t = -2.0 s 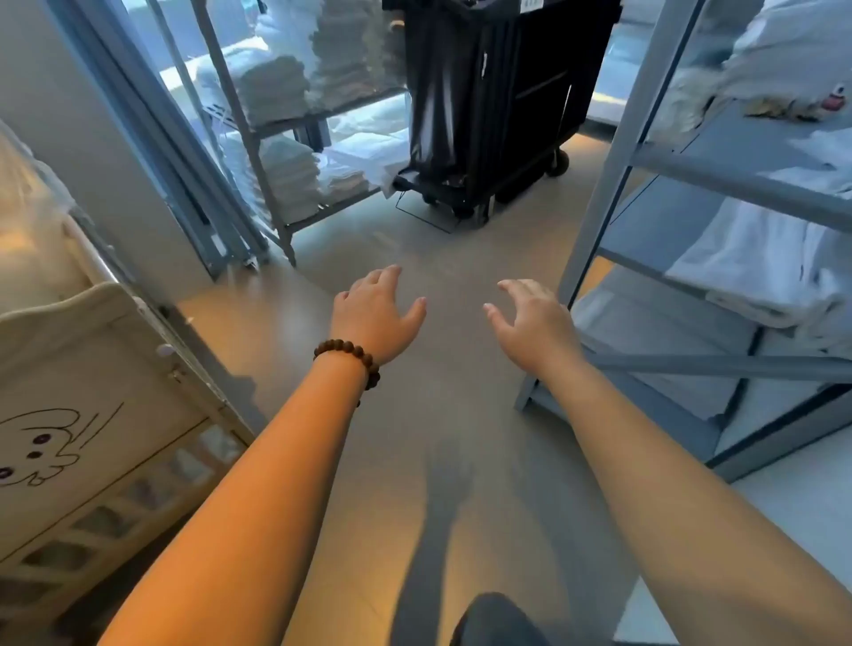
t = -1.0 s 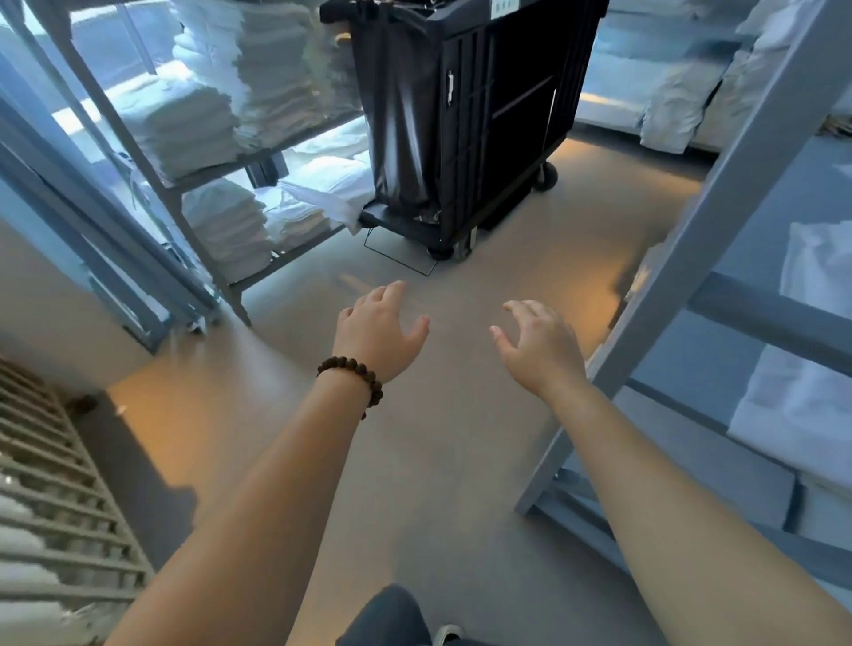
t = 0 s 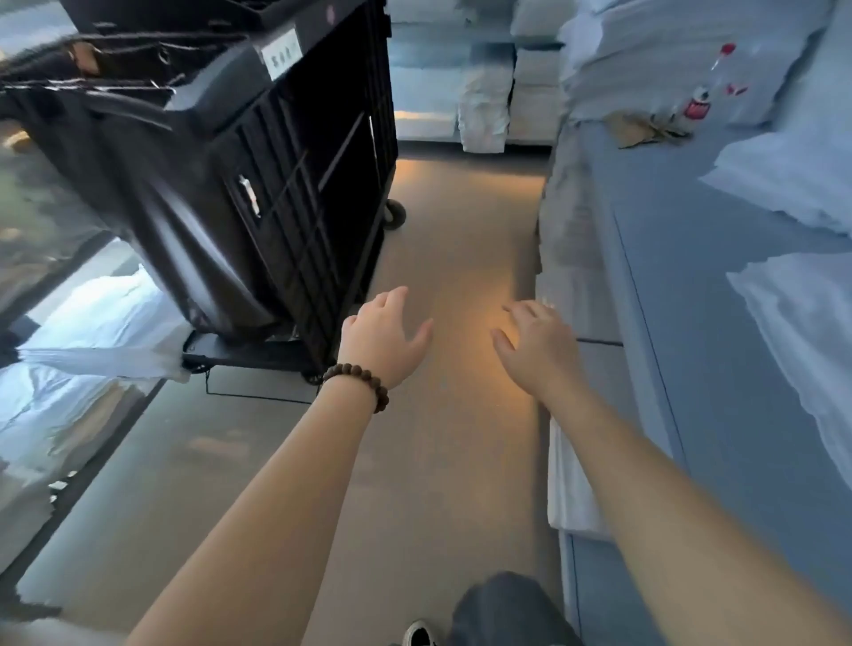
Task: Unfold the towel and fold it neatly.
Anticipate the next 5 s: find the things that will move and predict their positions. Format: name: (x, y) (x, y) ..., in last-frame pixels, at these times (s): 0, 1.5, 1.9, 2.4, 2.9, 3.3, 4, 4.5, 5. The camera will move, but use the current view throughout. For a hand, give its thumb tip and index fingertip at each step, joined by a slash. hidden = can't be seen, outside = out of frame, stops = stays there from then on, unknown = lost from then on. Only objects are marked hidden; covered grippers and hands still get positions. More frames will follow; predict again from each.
white hand towel: (783, 180) (783, 180) (783, 180) (783, 180) (783, 180) (783, 180) (783, 180) (776, 171) (767, 140)
left hand: (427, 317)/(403, 286) (753, 142)/(762, 128) (716, 115)/(734, 104) (688, 112)/(710, 106) (682, 119)/(703, 114) (682, 121)/(702, 115) (698, 164)/(719, 159) (717, 167)/(717, 174) (757, 83)/(765, 88)
right hand: (496, 328)/(507, 308) (761, 180)/(783, 181) (728, 139)/(751, 145) (698, 135)/(722, 140) (694, 143)/(717, 149) (698, 147)/(720, 152) (705, 177)/(729, 176) (723, 179)/(727, 183) (759, 133)/(760, 137)

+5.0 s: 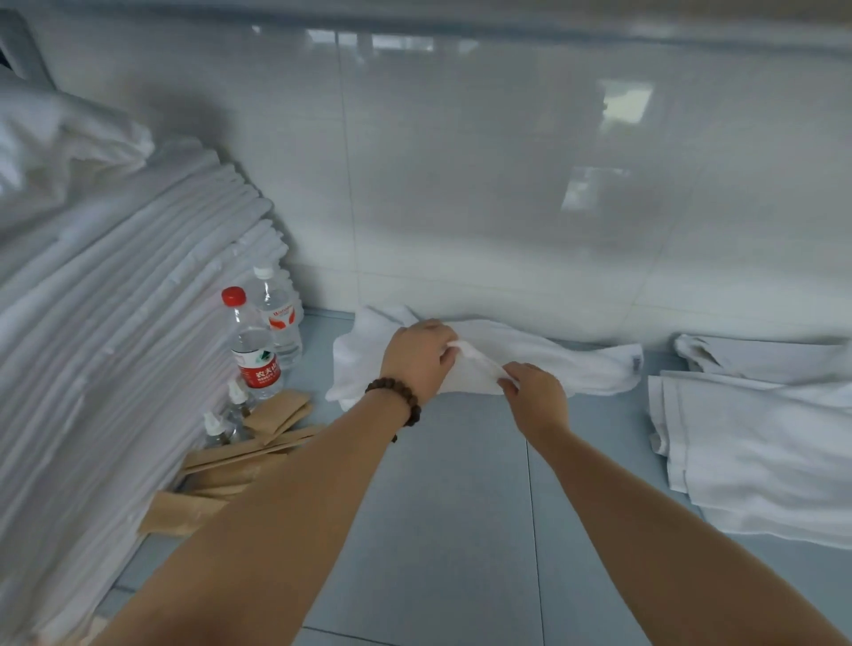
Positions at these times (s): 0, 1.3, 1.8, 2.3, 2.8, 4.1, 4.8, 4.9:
white hand towel: (459, 360) (460, 399) (535, 394) (601, 555) (537, 592) (573, 477) (707, 529) (708, 585)
white towel with a corner label: (586, 366) (586, 366) (590, 378) (595, 393) (583, 416) outside outside outside
left hand: (452, 342)/(454, 337) (462, 364)/(432, 389) (523, 357)/(521, 351) (738, 629)/outside outside (536, 485)/(511, 444) (779, 550)/(733, 441) outside/(807, 464)
right hand: (505, 379)/(503, 380) (503, 421)/(505, 414) (693, 354)/(712, 353) outside outside outside outside outside

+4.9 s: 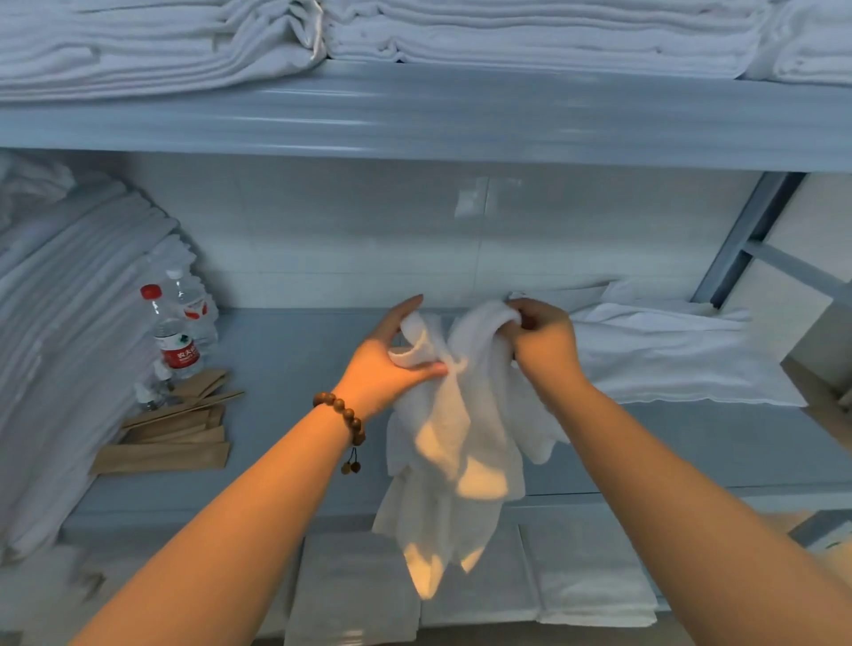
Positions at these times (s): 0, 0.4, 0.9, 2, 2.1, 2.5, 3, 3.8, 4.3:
white hand towel: (466, 406) (453, 435) (434, 372) (614, 533) (614, 547) (588, 541) (596, 509) (563, 503) (563, 508)
white towel with a corner label: (423, 519) (419, 535) (418, 510) (475, 515) stops
left hand: (448, 363)/(424, 295) (441, 364)/(427, 359) (395, 312)/(380, 314) (600, 388)/(594, 374) (629, 407)/(625, 387) (613, 396)/(616, 347) (629, 360)/(635, 358) (488, 354)/(470, 354) (441, 335)/(425, 339)
right hand: (503, 323)/(494, 314) (472, 397)/(476, 351) (501, 410)/(506, 419) (637, 497)/(635, 399) (655, 457)/(662, 349) (641, 425)/(634, 409) (647, 403)/(662, 333) (663, 350)/(656, 355) (697, 365)/(685, 362)

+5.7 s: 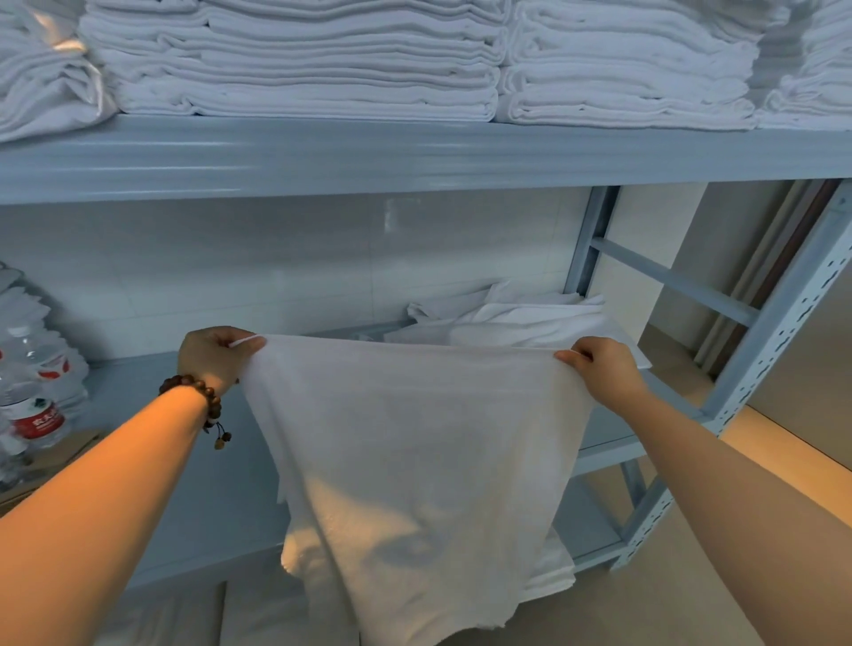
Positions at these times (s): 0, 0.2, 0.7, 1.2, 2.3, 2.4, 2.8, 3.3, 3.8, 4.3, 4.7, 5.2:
white hand towel: (419, 473) (434, 486) (464, 514) (473, 545) (91, 617) (70, 629) outside (80, 611) (132, 522) (194, 453) (235, 467) (231, 490)
left hand: (263, 337)/(261, 338) (313, 342)/(308, 343) (454, 368)/(458, 368) (448, 392)/(448, 393) outside outside outside outside (20, 376)/(20, 376) (118, 349)/(118, 353) (166, 386)/(170, 386) (234, 476)/(224, 446)
right hand: (557, 350)/(585, 370) (555, 357)/(568, 375) (478, 398)/(470, 380) (443, 391)/(453, 405) (266, 466)/(292, 463) (246, 424)/(268, 427) (233, 412)/(232, 411) (236, 384)/(241, 381) (239, 339)/(245, 339) (253, 327)/(258, 327) (280, 369)/(283, 369) (242, 415)/(250, 388)

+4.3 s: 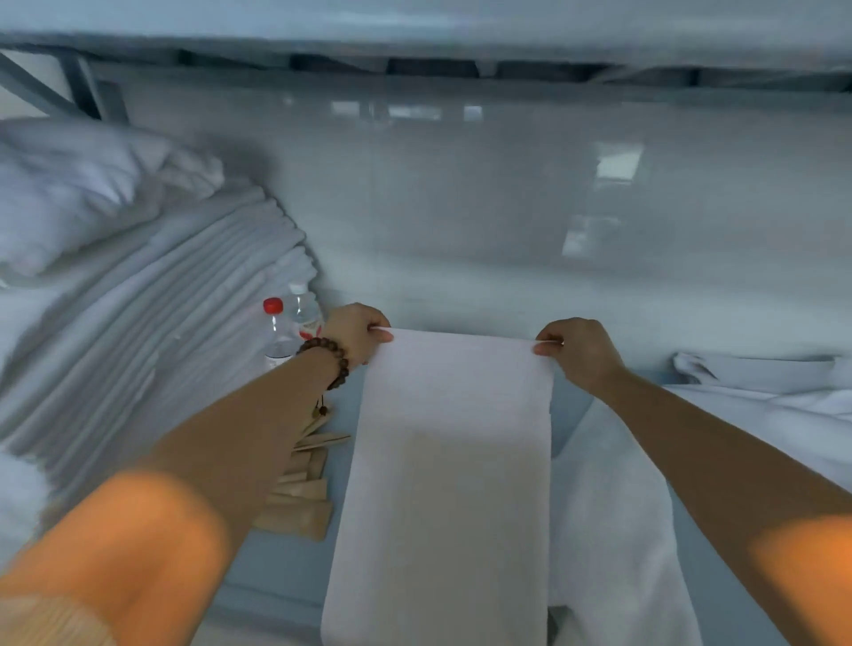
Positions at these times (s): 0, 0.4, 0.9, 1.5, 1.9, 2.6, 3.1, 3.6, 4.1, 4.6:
white hand towel: (446, 493) (449, 502) (451, 539) (439, 514) (421, 521) (430, 507) (429, 500) (419, 503) (429, 503) (423, 510)
left hand: (388, 334)/(386, 338) (398, 381)/(400, 380) (459, 524)/(448, 475) (443, 442)/(442, 415) (394, 540)/(392, 492) (411, 495)/(403, 456) (418, 458)/(410, 429) (275, 588)/(284, 549) outside/(304, 630) outside
right hand: (537, 346)/(539, 347) (517, 398)/(519, 398) (473, 444)/(484, 412) (460, 450)/(464, 427) (439, 492)/(449, 457) (433, 486)/(442, 453) (417, 516)/(433, 478) (382, 534)/(393, 485) outside/(326, 581) outside/(319, 616)

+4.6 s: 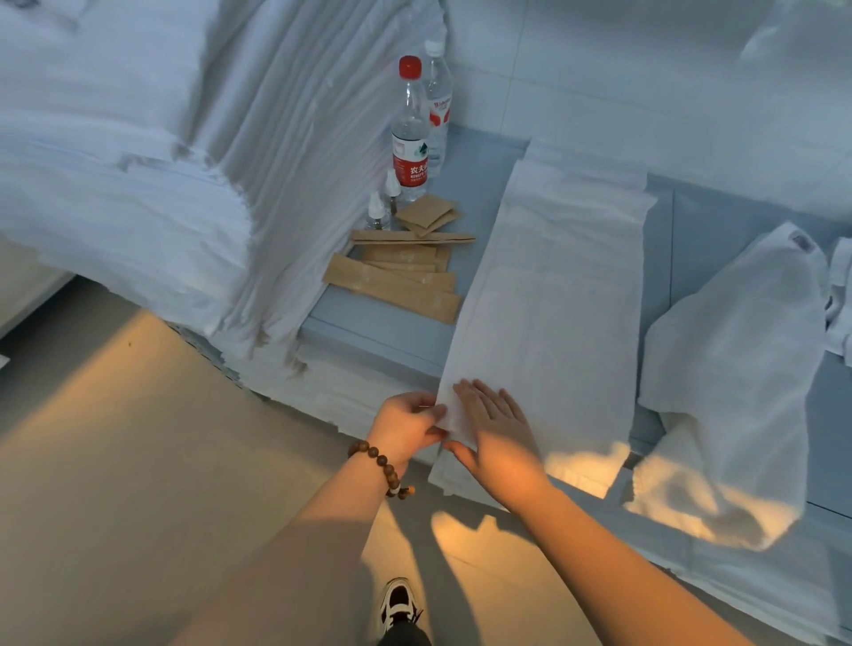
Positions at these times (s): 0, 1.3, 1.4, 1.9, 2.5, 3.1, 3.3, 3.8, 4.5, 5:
white hand towel: (552, 317) (568, 345) (568, 348) (569, 346) (582, 356) (608, 347) (604, 356) (593, 355) (556, 384) (540, 402)
left hand: (443, 409)/(447, 406) (493, 433)/(498, 441) (496, 439)/(493, 448) (484, 448)/(479, 461) (504, 466)/(534, 467) (559, 363)/(575, 346) (582, 366)/(589, 345) (531, 393)/(537, 375) (439, 557)/(442, 547) (462, 593)/(447, 587)
right hand: (446, 432)/(457, 379) (505, 458)/(494, 452) (500, 467)/(491, 457) (475, 517)/(485, 469) (541, 480)/(554, 472) (708, 525)/(706, 496) (683, 568)/(680, 531) (684, 570)/(714, 582) outside/(701, 600) (507, 625)/(500, 596)

